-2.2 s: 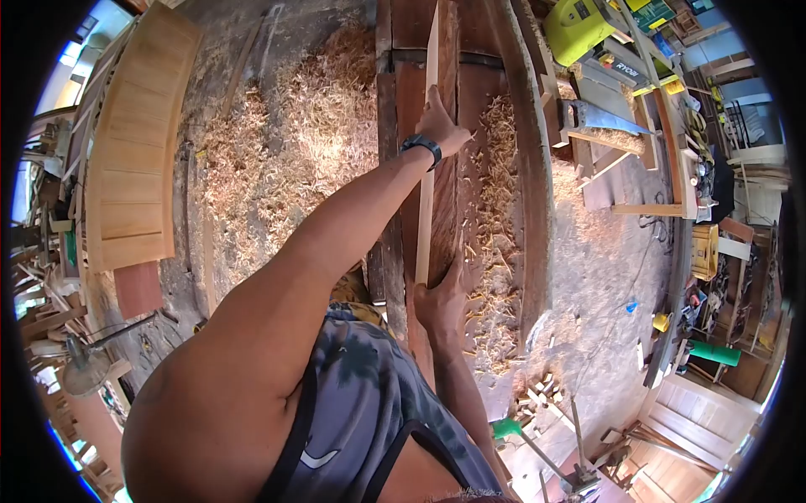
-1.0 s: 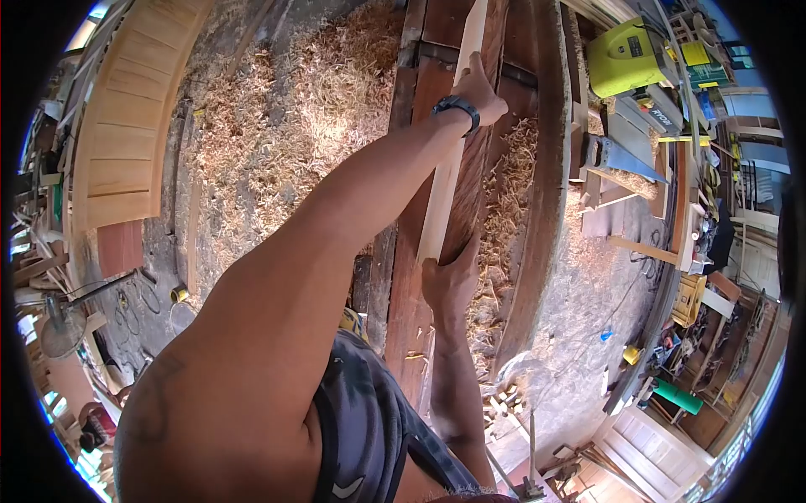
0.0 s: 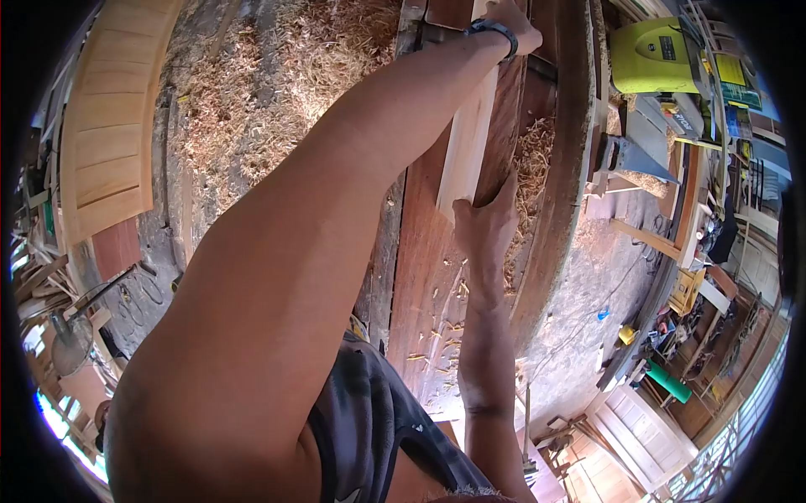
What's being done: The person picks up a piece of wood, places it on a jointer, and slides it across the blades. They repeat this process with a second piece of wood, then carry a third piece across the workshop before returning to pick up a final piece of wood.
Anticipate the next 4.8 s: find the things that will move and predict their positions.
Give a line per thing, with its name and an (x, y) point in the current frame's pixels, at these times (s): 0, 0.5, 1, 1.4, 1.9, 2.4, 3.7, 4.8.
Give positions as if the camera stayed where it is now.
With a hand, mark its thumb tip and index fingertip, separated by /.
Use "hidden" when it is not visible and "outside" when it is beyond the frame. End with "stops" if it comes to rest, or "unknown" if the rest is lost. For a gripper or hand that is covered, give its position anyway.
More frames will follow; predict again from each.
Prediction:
pale planed wooden plank: (489, 82) (495, 52) (499, 31) (499, 10) outside outside outside (438, 177)
left hand: (527, 31)/outside (528, 5)/outside outside (383, 114)/(368, 129) (383, 119)/(379, 136) (383, 118)/(383, 136) (386, 124)/(385, 137) (449, 125)/(419, 92)
right hand: (467, 197)/(510, 169) (475, 154)/(515, 126) (482, 114)/(519, 86) (490, 87)/(520, 67) (490, 57)/(527, 38) (491, 23)/(528, 15) outside (400, 343)/(433, 325)

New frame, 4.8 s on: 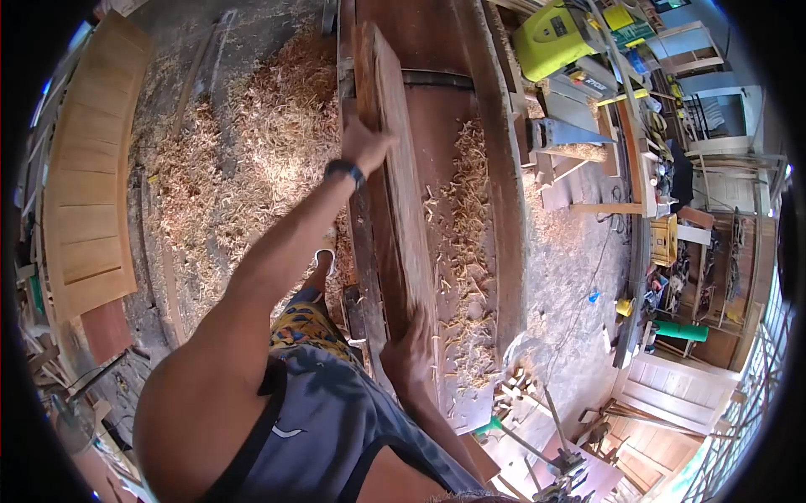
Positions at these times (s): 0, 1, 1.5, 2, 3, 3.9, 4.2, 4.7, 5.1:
pale planed wooden plank: (393, 176) (435, 253) (430, 236) (422, 216) (415, 191) (410, 165) (409, 145) (400, 138) (395, 125)
left hand: (392, 137)/(364, 119) (447, 214)/(434, 162) (448, 186)/(428, 132) (446, 169)/(426, 116) (442, 140)/(422, 91) (443, 107)/(414, 66) (368, 152)/(340, 148) (361, 195)/(347, 200) (362, 194)/(348, 200)
right hand: (399, 334)/(423, 304) (427, 385)/(453, 358) (424, 365)/(452, 329) (424, 349)/(451, 310) (424, 322)/(451, 282) (422, 291)/(450, 248) (420, 280)/(449, 237) (416, 258)/(447, 214) (411, 233)/(445, 187)

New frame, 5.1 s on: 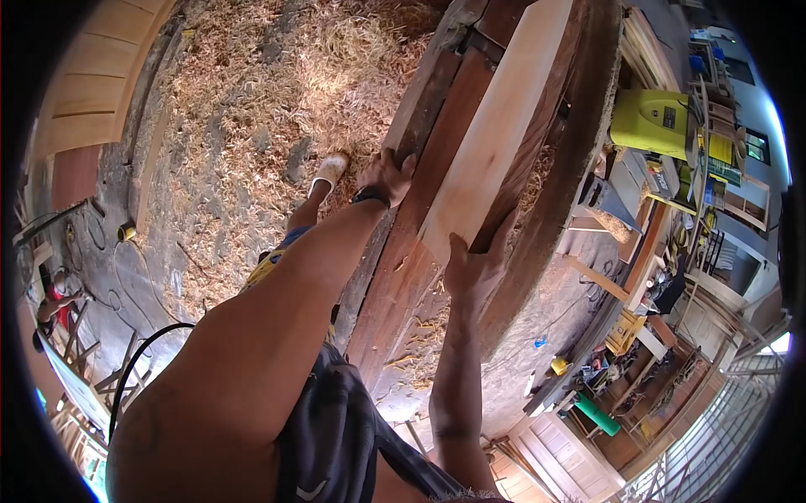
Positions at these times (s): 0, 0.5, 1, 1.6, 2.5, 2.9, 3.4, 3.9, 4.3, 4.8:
pale planed wooden plank: (506, 118) (514, 98) (522, 79) (544, 57) (550, 25) (549, 15) (545, 20) (545, 7) outside outside
left hand: (413, 158)/(391, 153) (412, 157)/(392, 154) (412, 157)/(392, 152) (413, 157)/(390, 152) (410, 159)/(388, 150) (410, 160)/(388, 152) (412, 161)/(388, 149) (410, 167)/(386, 153) (412, 168)/(386, 154) (299, 23)/(339, 50)
right hand: (459, 239)/(516, 212) (477, 205)/(535, 178) (489, 173)/(546, 149) (509, 131)/(559, 112) (538, 77)/(577, 63) (545, 55)/(580, 47) (543, 30)/(585, 27) (563, 5)/(593, 4) outside (384, 15)/(418, 10)

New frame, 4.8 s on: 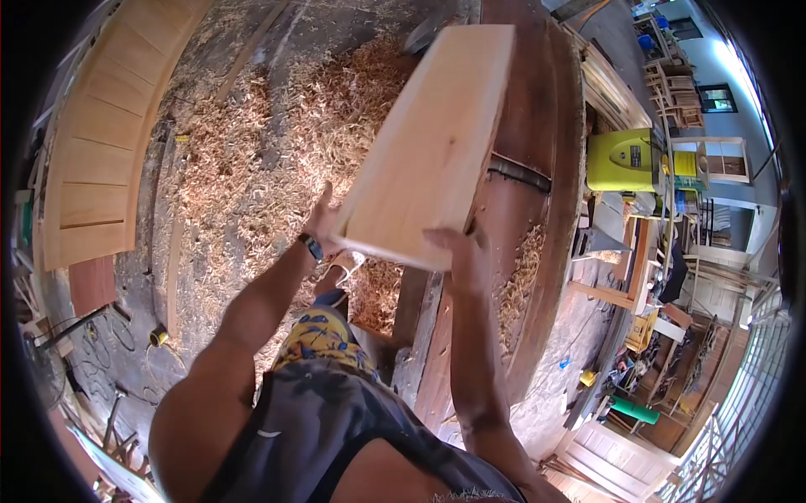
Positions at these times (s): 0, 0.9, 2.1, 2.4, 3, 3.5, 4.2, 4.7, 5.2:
pale planed wooden plank: (435, 138) (287, 385) (260, 406) (255, 447) (248, 471) (248, 492) outside outside outside
left hand: (331, 181)/(367, 199) (290, 402)/(278, 393) (286, 420)/(284, 419) (266, 488)/(264, 478) outside/(256, 498) outside outside outside outside
right hand: (434, 228)/(449, 202) (299, 464)/(284, 451) (239, 479)/(238, 476) (232, 495)/(232, 488) outside/(222, 499) outside outside outside outside

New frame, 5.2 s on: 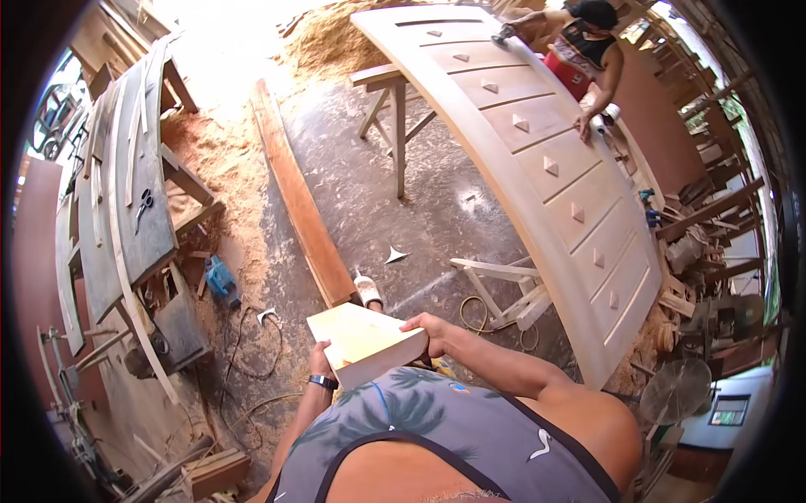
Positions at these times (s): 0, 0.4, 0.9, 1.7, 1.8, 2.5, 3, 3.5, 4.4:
pale planed wooden plank: (363, 340) (341, 278) (320, 235) (325, 247) (320, 238) (302, 216) (287, 222) stops
left hand: (328, 340)/(339, 334) (310, 280)/(323, 277) (303, 251)/(315, 251) (333, 290)/(331, 294) (326, 278)/(322, 281) (332, 296)/(326, 301) (377, 374)/(371, 378) (434, 470)/(440, 466) outside
right hand: (400, 327)/(392, 337) (377, 247)/(369, 256) (348, 219)/(349, 217) (357, 263)/(362, 267) (350, 253)/(356, 257) (324, 234)/(329, 239) (359, 346)/(358, 332) (391, 360)/(390, 352) (323, 501)/(320, 493)

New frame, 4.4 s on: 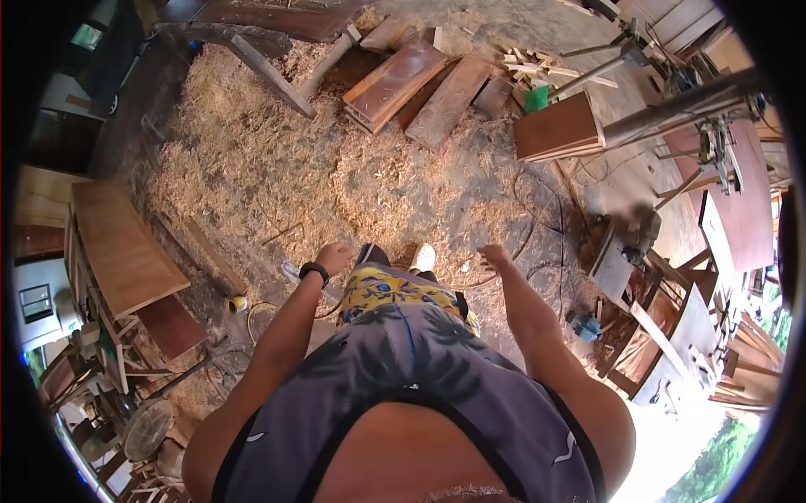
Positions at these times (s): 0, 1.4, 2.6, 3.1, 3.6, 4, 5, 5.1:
rough orange-brown wooden plank: (450, 101) (443, 122) (455, 68) (450, 58) (462, 58) (462, 70) (443, 88) (418, 98)
left hand: (355, 251)/(352, 253) (388, 161)/(368, 149) (401, 144)/(388, 131) (427, 98)/(413, 91) (466, 57)/(454, 59) (472, 33)/(452, 46) (421, 94)/(422, 102) (399, 103)/(402, 112)
right hand: (474, 248)/(477, 250) (445, 158)/(437, 160) (443, 91)/(457, 98) (428, 60)/(438, 75) (469, 91)/(456, 100) (480, 89)/(465, 93) (463, 110)/(449, 120) (436, 123)/(429, 138)

